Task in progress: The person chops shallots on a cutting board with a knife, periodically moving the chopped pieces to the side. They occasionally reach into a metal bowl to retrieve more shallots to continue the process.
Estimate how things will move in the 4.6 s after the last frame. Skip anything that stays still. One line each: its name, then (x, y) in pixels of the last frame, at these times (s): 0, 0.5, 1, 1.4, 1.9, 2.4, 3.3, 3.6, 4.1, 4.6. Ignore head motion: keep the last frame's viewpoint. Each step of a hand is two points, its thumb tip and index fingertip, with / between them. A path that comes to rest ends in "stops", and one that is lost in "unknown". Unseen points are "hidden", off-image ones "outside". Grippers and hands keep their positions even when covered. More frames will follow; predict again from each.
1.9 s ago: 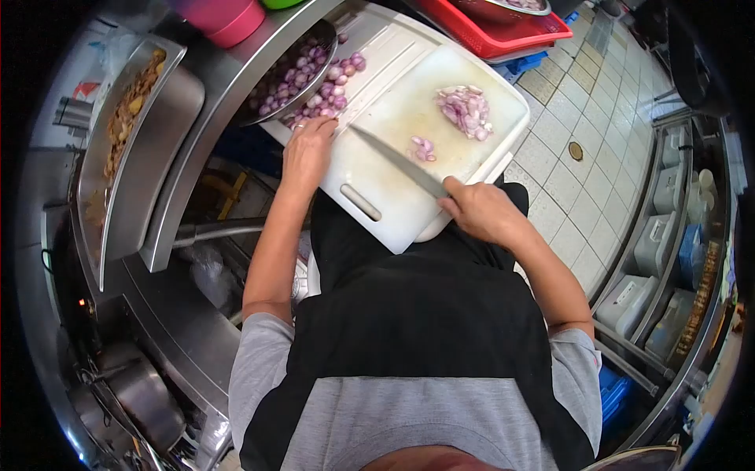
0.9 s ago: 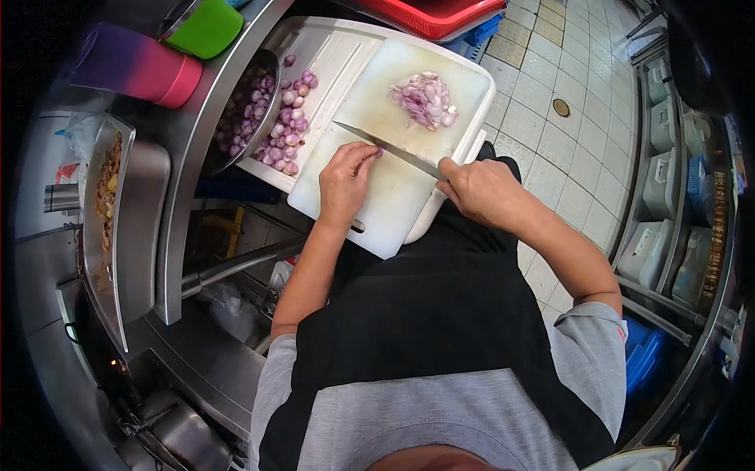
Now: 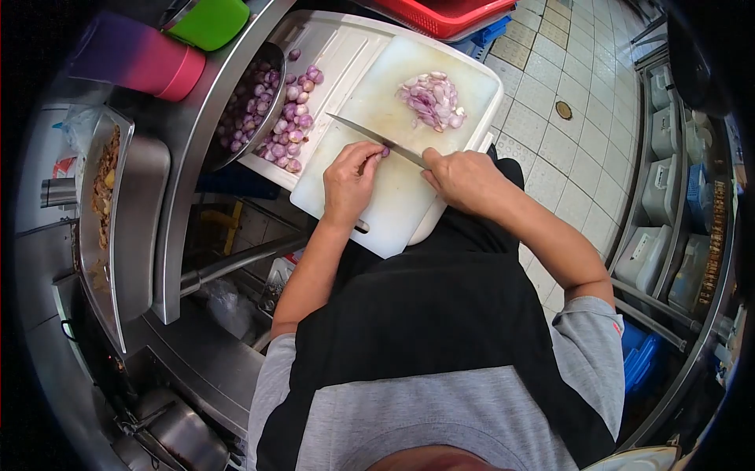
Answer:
chef's knife with black handle: (393, 147) (394, 148) (393, 148) (386, 144) (406, 153) (395, 151) (398, 141) (401, 144) (407, 150) (408, 155)
peeled shallot: (385, 152) (385, 152) (385, 152) (385, 152) (396, 160) stops
left hand: (376, 156)/(379, 147) (376, 155)/(379, 147) (377, 156)/(377, 148) (378, 156)/(379, 148) (390, 163)/(392, 157) (389, 164)/(389, 158) (391, 164)/(394, 156) (393, 164)/(398, 155) (390, 163)/(397, 160) (390, 164)/(393, 161)

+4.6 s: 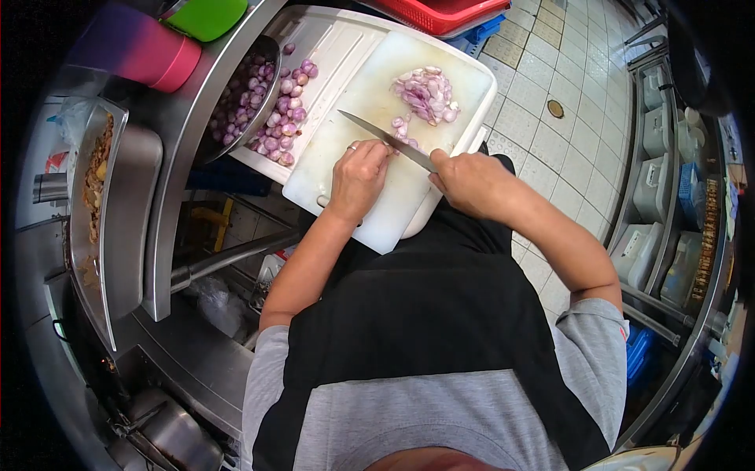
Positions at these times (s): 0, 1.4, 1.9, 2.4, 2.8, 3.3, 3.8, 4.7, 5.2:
chef's knife with black handle: (402, 147) (405, 154) (404, 145) (402, 145) (408, 133) (407, 120) (411, 118) (407, 115) (410, 121)
metal bowl of whole shallots: (241, 98) (246, 92) (309, 46) (354, 13) (349, 19) stops
left hand: (384, 157)/(387, 153) (248, 132)/(242, 113) (323, 112)/(328, 92) (359, 61)/(365, 53) (329, 103)/(324, 86) (319, 64)/(302, 52) (300, 103)/(290, 83) (302, 87)/(304, 80) (251, 128)/(257, 116)
right hand: (431, 178)/(444, 168) (441, 176)/(452, 167) (438, 175)/(451, 167) (437, 174)/(448, 167) (441, 155)/(452, 145) (439, 150)/(452, 142) (438, 150)/(452, 144) (435, 150)/(450, 143) (432, 148)/(446, 141)

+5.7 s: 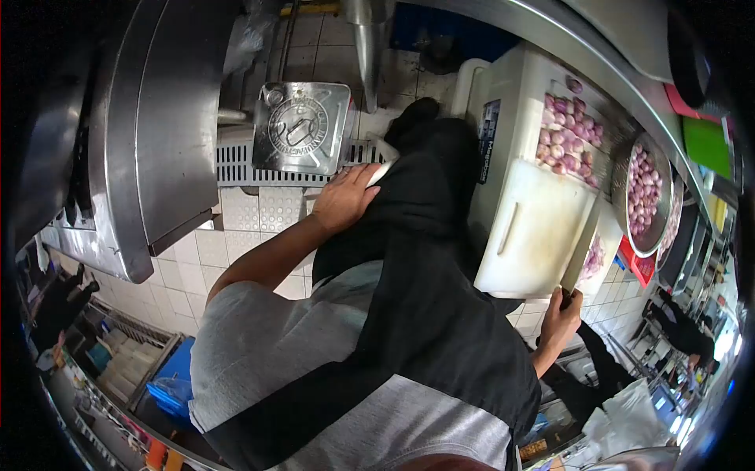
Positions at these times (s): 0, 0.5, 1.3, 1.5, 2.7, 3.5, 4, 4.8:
chef's knife with black handle: (578, 259) (582, 275) (607, 340) (601, 334) (323, 98) hidden hidden hidden
left hand: (376, 191)/(377, 165) (581, 270)/(608, 264) (593, 234)/(611, 224) (591, 241)/(614, 229) (335, 118)/(323, 104) (309, 70)/(312, 69) (313, 76)/(306, 70) (320, 75)/(315, 70)
right hand: (560, 289)/(569, 291) (576, 300)/(592, 298) (598, 392)/(612, 391) (598, 386)/(611, 381) (402, 32)/(347, 8) (438, 40)/(350, 23) (446, 60)/(361, 39) (436, 68)/(361, 47)

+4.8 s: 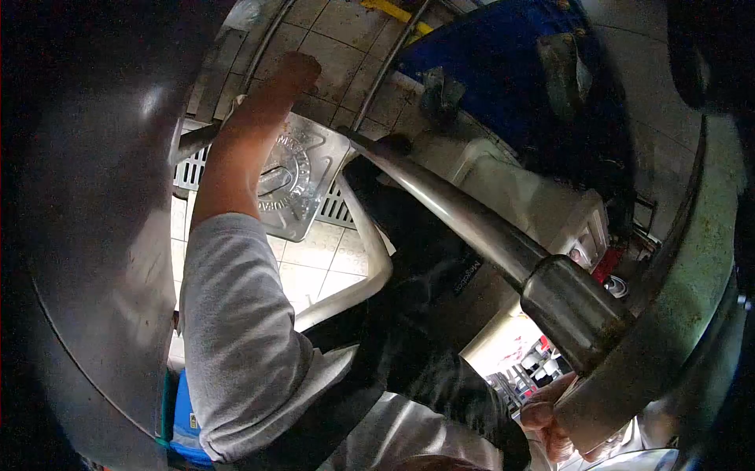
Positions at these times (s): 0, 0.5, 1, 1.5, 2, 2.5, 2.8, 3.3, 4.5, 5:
right hand: (546, 404)/(535, 422) (545, 401)/(536, 417) (544, 399)/(537, 413) (544, 398)/(538, 411) (539, 400)/(533, 412) (537, 400)/(533, 410) (541, 396)/(537, 405) (538, 389)/(538, 394) (537, 387)/(539, 391) (542, 387)/(546, 399)

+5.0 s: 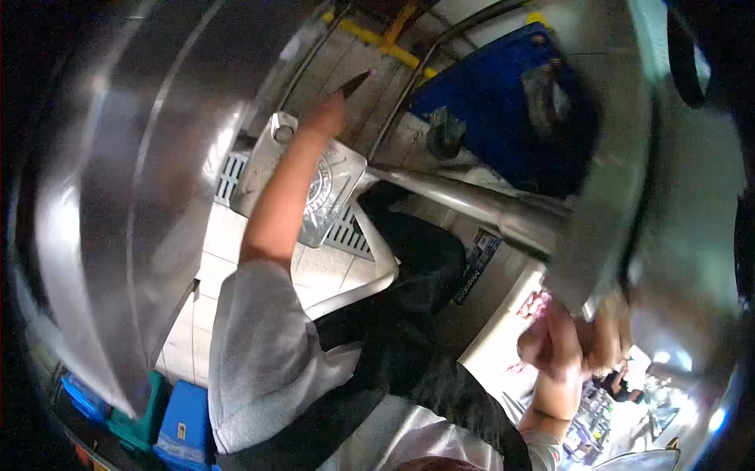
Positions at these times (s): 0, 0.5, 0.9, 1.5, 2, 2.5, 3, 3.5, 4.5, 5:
chef's knife with black handle: (347, 89) (362, 284) (494, 366) (488, 400) (490, 394) (488, 394) (489, 388) (497, 383) (504, 379) (506, 375)
peeled shallot: (373, 72) (294, 197) (559, 330) (531, 376) (517, 361) (511, 369) (509, 371) (510, 371) (504, 378) (504, 379)
left hand: (334, 112)/(339, 98) (385, 327)/(387, 317) (469, 397)/(462, 386) (529, 376)/(542, 374) (519, 364)/(522, 356) (509, 368)/(516, 367) (509, 368)/(514, 370) (509, 367)/(514, 369) (504, 374)/(509, 376) (503, 376)/(506, 378)
right hand: (534, 317)/(536, 311) (496, 396)/(509, 389) (469, 402)/(489, 390) (462, 424)/(477, 416) (479, 416)/(468, 413) (466, 420)/(473, 413) (465, 412)/(470, 414) (472, 407)/(475, 409) (484, 397)/(488, 399) (484, 396)/(487, 396)

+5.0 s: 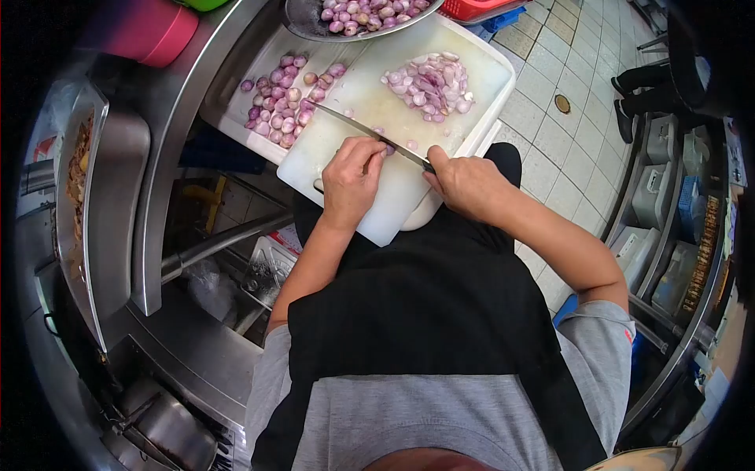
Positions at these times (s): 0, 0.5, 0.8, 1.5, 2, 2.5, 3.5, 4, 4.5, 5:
chef's knife with black handle: (387, 141) (384, 141) (391, 147) (398, 144) (391, 141) (389, 141) (399, 150) (382, 136) (401, 160) (430, 106)
peeled shallot: hidden hidden hidden hidden hidden hidden hidden hidden (306, 103) (388, 145)
left hand: (380, 153)/(381, 148) (381, 154)/(380, 150) (379, 154)/(379, 150) (387, 156)/(387, 147) (382, 158)/(385, 151) (382, 158)/(383, 151) (382, 158)/(382, 154) (384, 156)/(383, 151) (307, 106)/(302, 97) (392, 151)/(385, 138)
right hand: (427, 177)/(442, 164) (423, 174)/(438, 160) (430, 182)/(446, 169) (433, 177)/(444, 165) (424, 178)/(435, 164) (418, 180)/(432, 165) (433, 186)/(448, 175) (416, 177)/(427, 163) (446, 188)/(455, 175) (459, 141)/(469, 129)

